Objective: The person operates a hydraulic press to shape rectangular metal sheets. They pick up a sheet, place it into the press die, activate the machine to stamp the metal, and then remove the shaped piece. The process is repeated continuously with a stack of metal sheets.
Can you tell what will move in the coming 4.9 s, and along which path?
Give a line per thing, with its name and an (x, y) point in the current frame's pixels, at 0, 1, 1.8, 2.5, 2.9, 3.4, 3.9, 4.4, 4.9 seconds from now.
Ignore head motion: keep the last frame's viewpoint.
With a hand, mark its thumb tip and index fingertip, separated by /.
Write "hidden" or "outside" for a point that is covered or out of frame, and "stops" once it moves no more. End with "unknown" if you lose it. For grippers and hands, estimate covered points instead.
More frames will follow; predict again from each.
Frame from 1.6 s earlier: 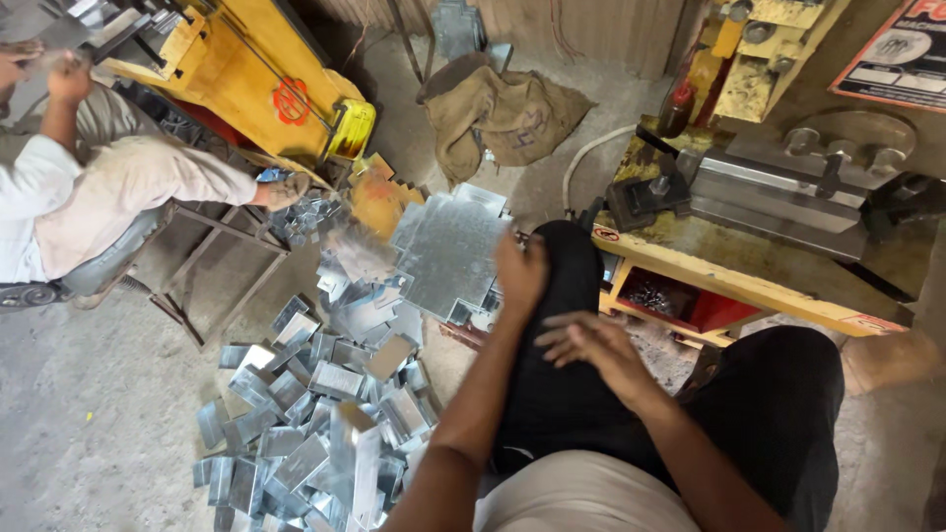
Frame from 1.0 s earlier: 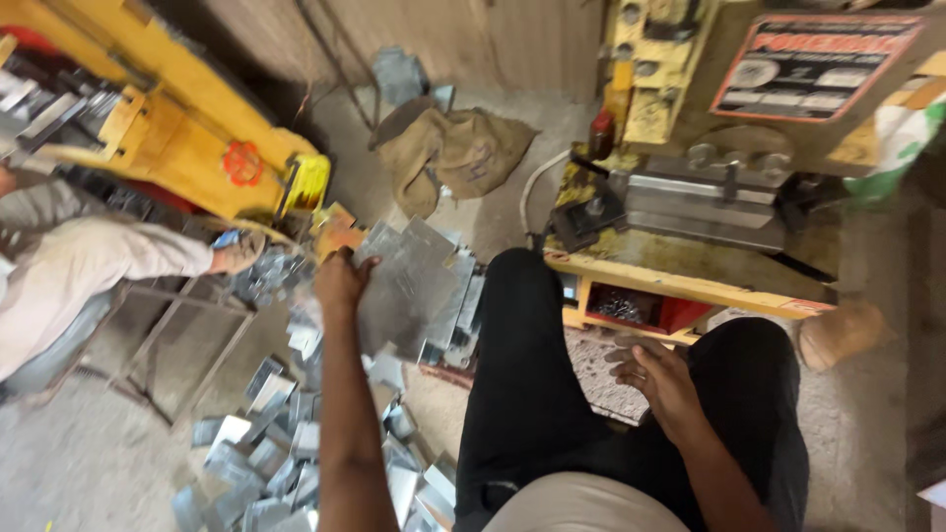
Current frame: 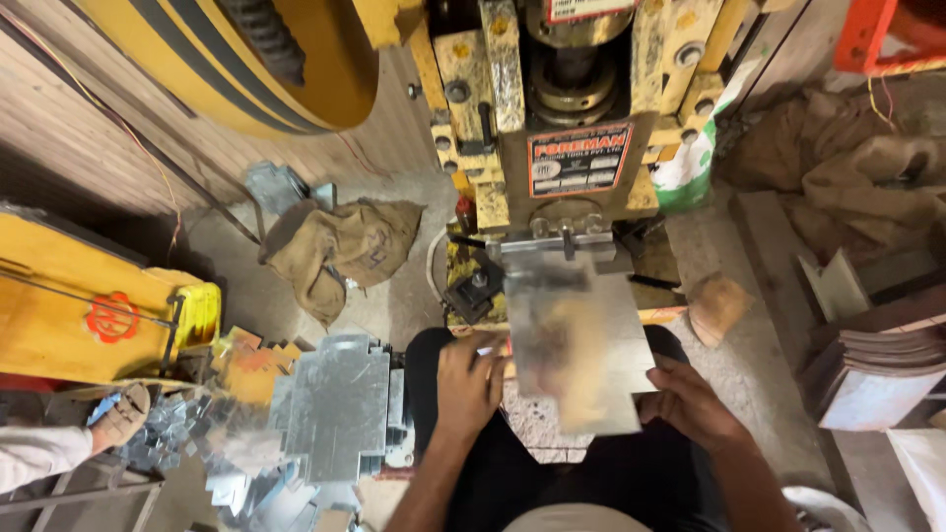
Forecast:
notched galvanized metal sheet: (576, 337) (566, 307) (590, 279) (573, 286) (569, 293) (570, 279) (588, 282) (567, 284) (573, 264)
left hand: (503, 362)/(504, 348) (497, 340)/(518, 349) (545, 338)/(560, 320) (522, 335)/(526, 329) (509, 333)/(525, 331) (481, 329)/(513, 322) (531, 318)/(547, 314) (533, 332)/(513, 306) (575, 293)/(581, 308)
right hand: (657, 368)/(628, 357) (658, 321)/(628, 324) (651, 320)/(637, 312) (640, 321)/(649, 296) (635, 314)/(630, 296) (666, 286)/(626, 301) (617, 307)/(617, 298) (588, 324)/(582, 325) (617, 323)/(598, 326)

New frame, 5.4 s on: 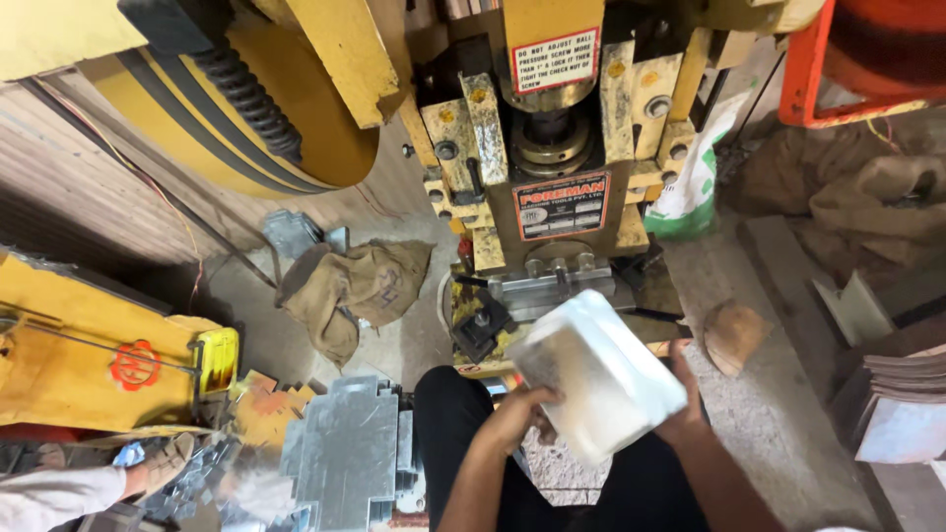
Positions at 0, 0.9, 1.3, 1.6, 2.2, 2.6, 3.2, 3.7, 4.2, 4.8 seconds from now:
notched galvanized metal sheet: (597, 374) (558, 307) (559, 307) (561, 317) (412, 484) hidden hidden hidden hidden hidden
notched galvanized metal sheet: (347, 448) (347, 448) (347, 448) (347, 448) (347, 448) (255, 505) (186, 512) (489, 416) (547, 352) (542, 337)
left hand: (551, 380)/(555, 381) (518, 347)/(502, 323) (519, 343)/(490, 327) (508, 369)/(500, 338) (527, 455)/(529, 430) (348, 433)/(307, 429) (322, 438)/(315, 439) (485, 389)/(487, 385) (522, 388)/(525, 382) (484, 367)/(517, 365)
right hand: (675, 342)/(625, 339) (594, 340)/(613, 308) (596, 332)/(634, 296) (614, 337)/(611, 317) (471, 464)/(460, 450) (461, 492)/(444, 480) (588, 437)/(574, 430) (611, 452)/(603, 431) (638, 372)/(636, 348) (669, 338)/(635, 348)

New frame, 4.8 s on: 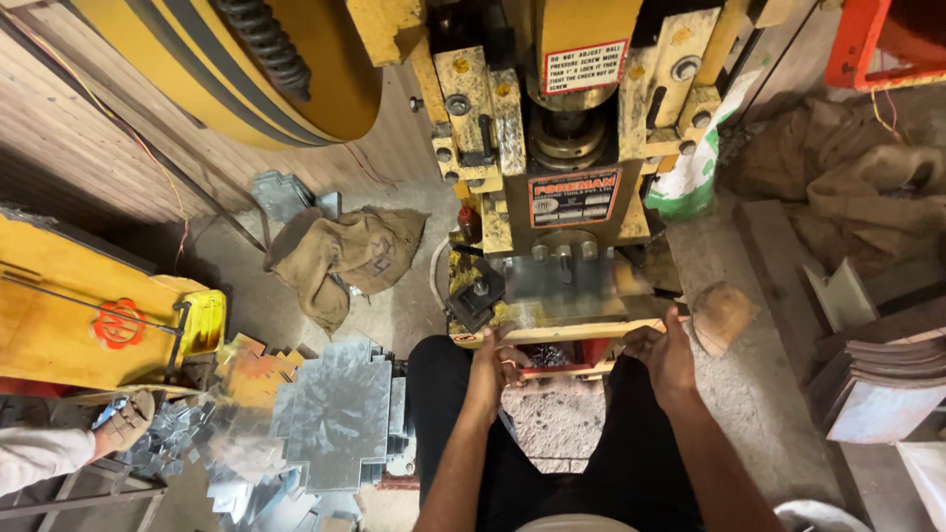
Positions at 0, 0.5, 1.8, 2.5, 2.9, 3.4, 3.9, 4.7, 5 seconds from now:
notched galvanized metal sheet: (569, 293) (589, 296) (568, 293) (566, 293) (577, 307) (566, 303) (567, 299) (565, 279) (597, 360)
left hand: (485, 330)/(518, 329) (524, 341)/(575, 345) (496, 333)/(521, 342) (504, 335)/(525, 336) (534, 343)/(525, 327) (532, 345)/(520, 328) (550, 372)/(554, 367) (562, 309)/(563, 336) (530, 350)/(558, 359)
right hand: (673, 307)/(637, 316) (612, 360)/(593, 343) (651, 320)/(629, 320) (631, 292)/(622, 289) (578, 360)/(566, 354) (578, 344)/(568, 357) (578, 343)/(577, 348) (638, 333)/(607, 343) (668, 322)/(616, 312)

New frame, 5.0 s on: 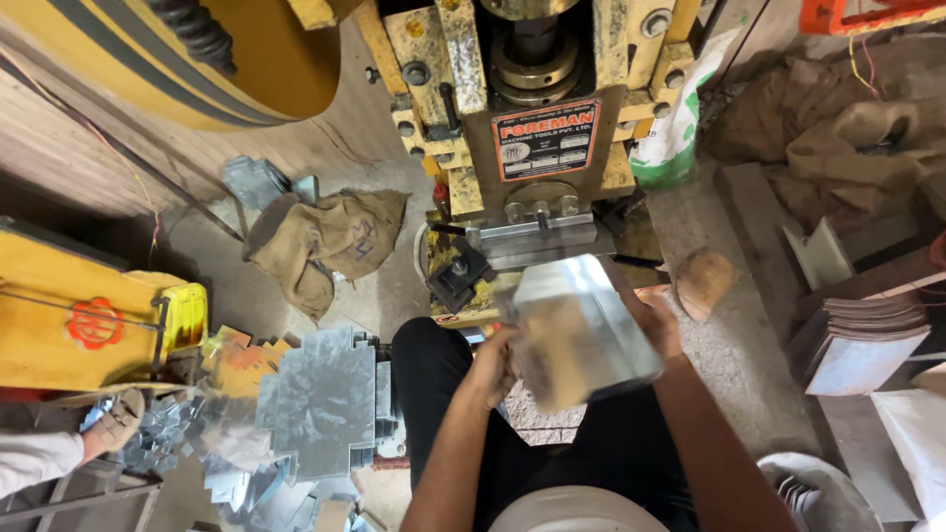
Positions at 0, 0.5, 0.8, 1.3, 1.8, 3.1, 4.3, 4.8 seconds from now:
notched galvanized metal sheet: (579, 331) (556, 264) (549, 257) (546, 259) (548, 256) hidden hidden hidden
notched galvanized metal sheet: (318, 402) (318, 402) (318, 402) (318, 402) (318, 402) (314, 409) (370, 353) (554, 312)
left hand: (514, 325)/(541, 332) (529, 318)/(502, 284) (510, 303)/(508, 294) (506, 302)/(488, 282) (514, 295)/(488, 263) (296, 394)/(256, 399) (330, 369)/(326, 378) (500, 322)/(499, 318)
right hand: (646, 290)/(597, 283) (579, 315)/(624, 274) (587, 297)/(614, 265) (587, 291)/(608, 259) (576, 278)/(593, 244) (508, 391)/(489, 390) (552, 381)/(534, 370) (612, 343)/(613, 318)

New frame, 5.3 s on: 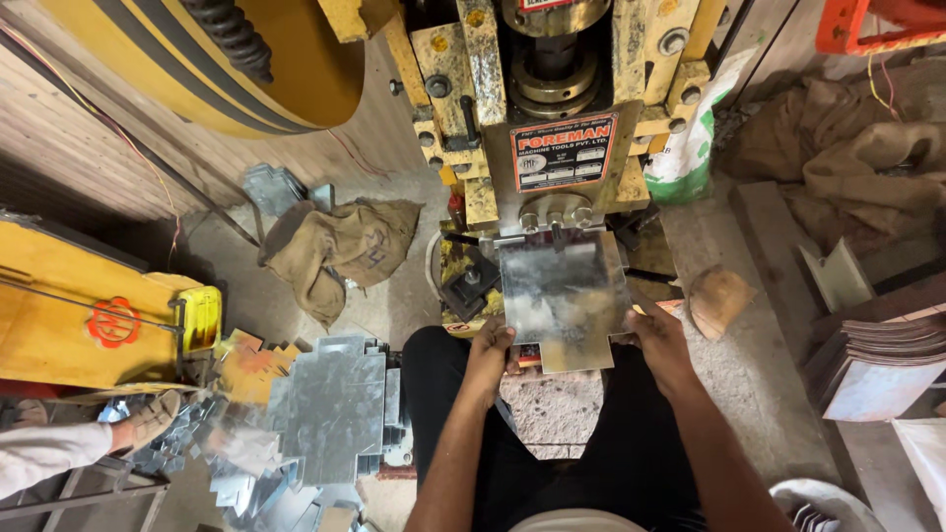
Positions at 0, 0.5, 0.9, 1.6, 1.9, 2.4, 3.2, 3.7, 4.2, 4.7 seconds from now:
notched galvanized metal sheet: (565, 293) (566, 279) (580, 277) (558, 297) (559, 285) (567, 281) (550, 283) (556, 281) (552, 260) (570, 324)
left hand: (512, 327)/(518, 324) (483, 316)/(515, 325) (492, 316)/(535, 308) (514, 321)/(514, 308) (501, 333)/(510, 329) (467, 324)/(512, 326) (510, 320)/(507, 303) (518, 352)/(542, 347) (554, 278)/(567, 291) (490, 301)/(530, 304)
right hand: (628, 312)/(628, 285) (674, 290)/(630, 304) (637, 280)/(628, 264) (621, 334)/(623, 302) (622, 323)/(626, 295) (663, 296)/(629, 300) (577, 329)/(566, 328) (580, 318)/(576, 322) (639, 305)/(597, 313) (634, 292)/(617, 287)

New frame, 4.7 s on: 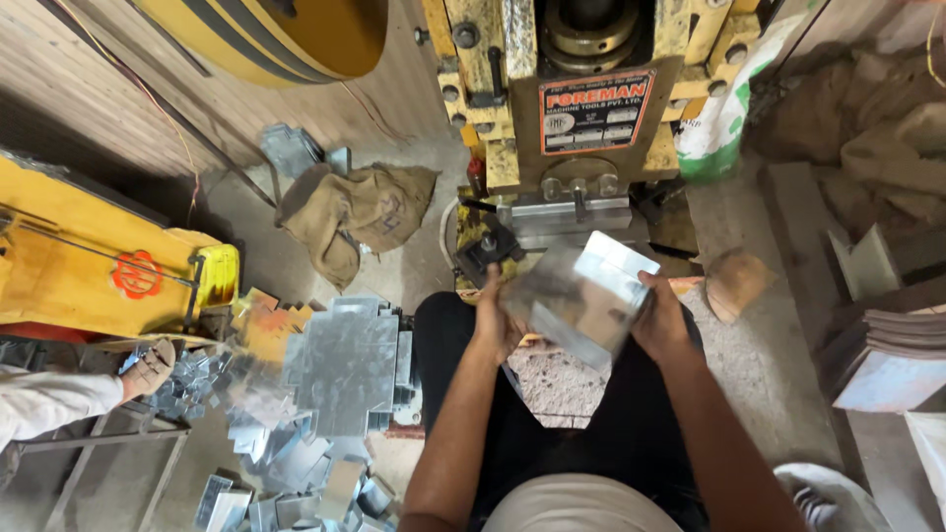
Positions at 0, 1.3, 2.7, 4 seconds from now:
notched galvanized metal sheet: (581, 299) (573, 228) outside hidden
notched galvanized metal sheet: (340, 365) (340, 365) (340, 365) (464, 316)
left hand: (501, 274)/(541, 279) (526, 265)/(503, 265) (386, 352)/(346, 339) (398, 336)/(402, 330)
right hand: (647, 271)/(630, 265) (601, 260)/(641, 222) (414, 475)/(397, 468) (555, 375)/(541, 338)

